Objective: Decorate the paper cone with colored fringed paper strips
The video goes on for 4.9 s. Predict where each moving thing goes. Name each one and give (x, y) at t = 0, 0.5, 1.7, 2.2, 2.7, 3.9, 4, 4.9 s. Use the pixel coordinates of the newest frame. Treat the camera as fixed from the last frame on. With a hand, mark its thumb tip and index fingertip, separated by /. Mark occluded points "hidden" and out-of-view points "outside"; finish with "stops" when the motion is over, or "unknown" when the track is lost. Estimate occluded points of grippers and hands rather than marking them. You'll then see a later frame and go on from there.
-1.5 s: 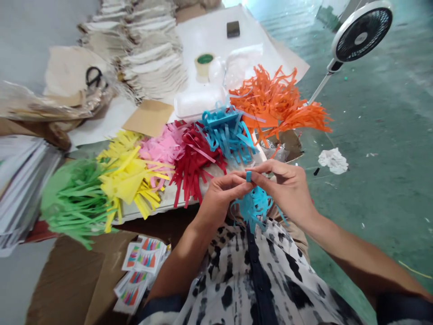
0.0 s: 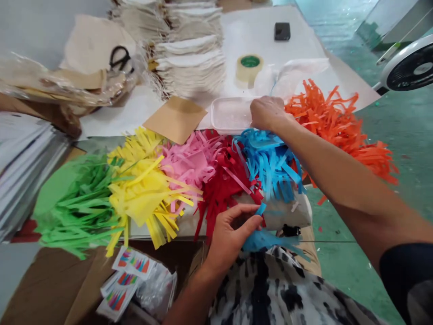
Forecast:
blue fringed paper tassel: (262, 238) (256, 255) (303, 283) (307, 285) (308, 284) (328, 286) (328, 286) (320, 275)
left hand: (264, 217)/(263, 213) (261, 224)/(261, 226) (311, 267)/(321, 272) (322, 276)/(328, 278) (326, 277)/(328, 280) (337, 276)/(336, 279) (338, 276)/(339, 279) (329, 268)/(331, 267)
right hand: (247, 123)/(250, 115) (250, 109)/(247, 106) (327, 267)/(321, 263) (333, 273)/(334, 277) (333, 277)/(330, 274) (350, 279)/(348, 277) (348, 284)/(346, 273) (352, 272)/(358, 279)

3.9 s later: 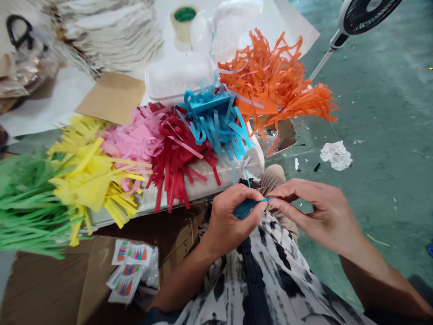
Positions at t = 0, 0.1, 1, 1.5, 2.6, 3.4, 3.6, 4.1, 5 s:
blue fringed paper tassel: (245, 209) (244, 209) (240, 203) (249, 204) (260, 206) (370, 46) (328, 82) (295, 91) (295, 91)
left hand: (264, 203)/(263, 205) (264, 203)/(264, 205) (259, 200)/(260, 198) (271, 200)/(270, 198) (274, 200)/(273, 209) (269, 177)/(273, 183) (247, 168)/(250, 175) (198, 141)/(201, 145) (197, 107)/(197, 116)
right hand: (272, 202)/(271, 201) (271, 207)/(269, 198) (275, 197)/(278, 200) (278, 198)/(277, 195) (300, 189)/(302, 188) (365, 49)/(337, 36) (286, 97)/(275, 90) (263, 119)/(255, 113) (311, 150)/(315, 146)

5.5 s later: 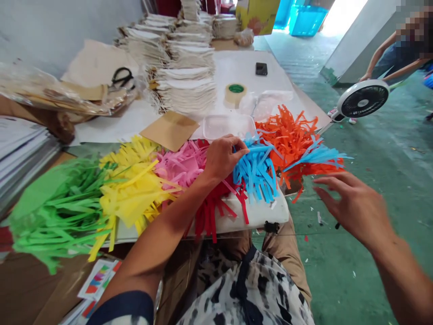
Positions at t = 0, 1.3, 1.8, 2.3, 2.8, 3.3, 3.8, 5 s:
blue fringed paper tassel: (254, 162) (297, 111) (353, 139) outside (391, 306) outside (326, 324) (295, 207)
left hand: (248, 150)/(246, 152) (231, 136)/(236, 132) (256, 190)/(273, 185) (234, 155)/(244, 144) (374, 281)/(376, 274) outside (335, 318)/(303, 281) (297, 237)/(302, 222)
right hand: (317, 189)/(312, 184) (315, 64)/(312, 59) unknown

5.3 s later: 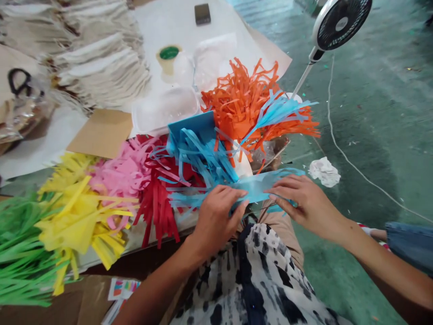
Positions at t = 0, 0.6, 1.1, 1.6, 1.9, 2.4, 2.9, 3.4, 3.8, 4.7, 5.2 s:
left hand: (245, 202)/(248, 196) (240, 182)/(236, 189) (239, 182)/(238, 178) (265, 211)/(265, 191) (243, 212)/(245, 199) (257, 214)/(258, 198) (247, 194)/(244, 198) (242, 190)/(238, 196) (251, 197)/(259, 195) (253, 195)/(254, 196) (251, 196)/(253, 195)
right hand: (272, 197)/(265, 193) (262, 176)/(276, 184) (261, 175)/(276, 181) (288, 185)/(276, 175) (275, 204)/(264, 194) (276, 205)/(270, 204) (271, 196)/(275, 195) (268, 187)/(280, 191) (273, 198)/(261, 194) (269, 197)/(268, 191) (269, 192)/(270, 190)

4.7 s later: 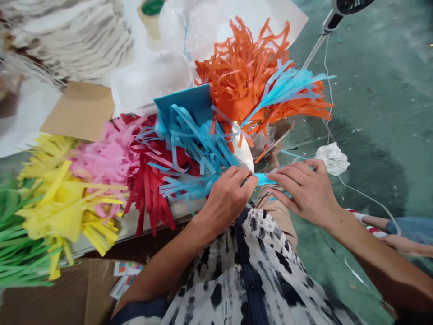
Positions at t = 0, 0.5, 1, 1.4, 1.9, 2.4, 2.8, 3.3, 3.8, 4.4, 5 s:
blue fringed paper tassel: (262, 180) (260, 177) (258, 177) (258, 176) (254, 176) (258, 177) (260, 176) (258, 174) (266, 174) (253, 190) (246, 241)
left hand: (253, 184)/(253, 184) (251, 184)/(252, 183) (247, 178)/(247, 181) (241, 175)/(238, 178) (238, 174)/(234, 176) (251, 189)/(257, 179) (253, 183)/(253, 180) (245, 173)/(241, 174) (248, 179)/(258, 175) (250, 205)/(259, 196) (260, 235)/(260, 225)
right hand: (270, 185)/(269, 179) (270, 180)/(270, 178) (271, 178)/(276, 177) (275, 173)/(277, 175) (273, 184)/(262, 181) (277, 186)/(266, 176) (273, 175)/(269, 177) (272, 171)/(274, 172) (287, 174)/(280, 170) (262, 204)/(256, 195) (275, 215)/(262, 218)

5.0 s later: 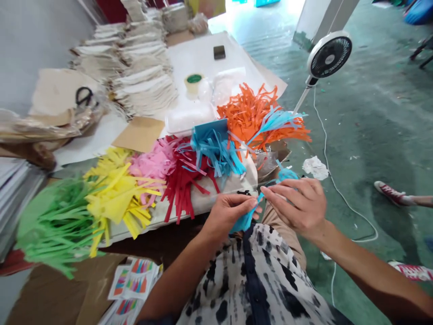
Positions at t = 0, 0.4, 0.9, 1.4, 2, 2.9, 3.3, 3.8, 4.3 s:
blue fringed paper tassel: (252, 211) (245, 218) (208, 199) (199, 198) (189, 200) (213, 207) (217, 212) (233, 218) (275, 224)
left hand: (261, 202)/(262, 204) (254, 200)/(248, 203) (210, 180)/(211, 186) (199, 184)/(200, 184) (183, 182)/(188, 183) (227, 196)/(225, 194) (232, 202)/(226, 198) (253, 210)/(255, 215) (282, 216)/(279, 226)
right hand: (271, 195)/(262, 193) (249, 188)/(248, 190) (199, 157)/(205, 165) (196, 122)/(200, 118) (188, 128)/(190, 126) (229, 191)/(233, 192) (232, 202)/(237, 200) (255, 201)/(259, 206) (289, 202)/(280, 204)

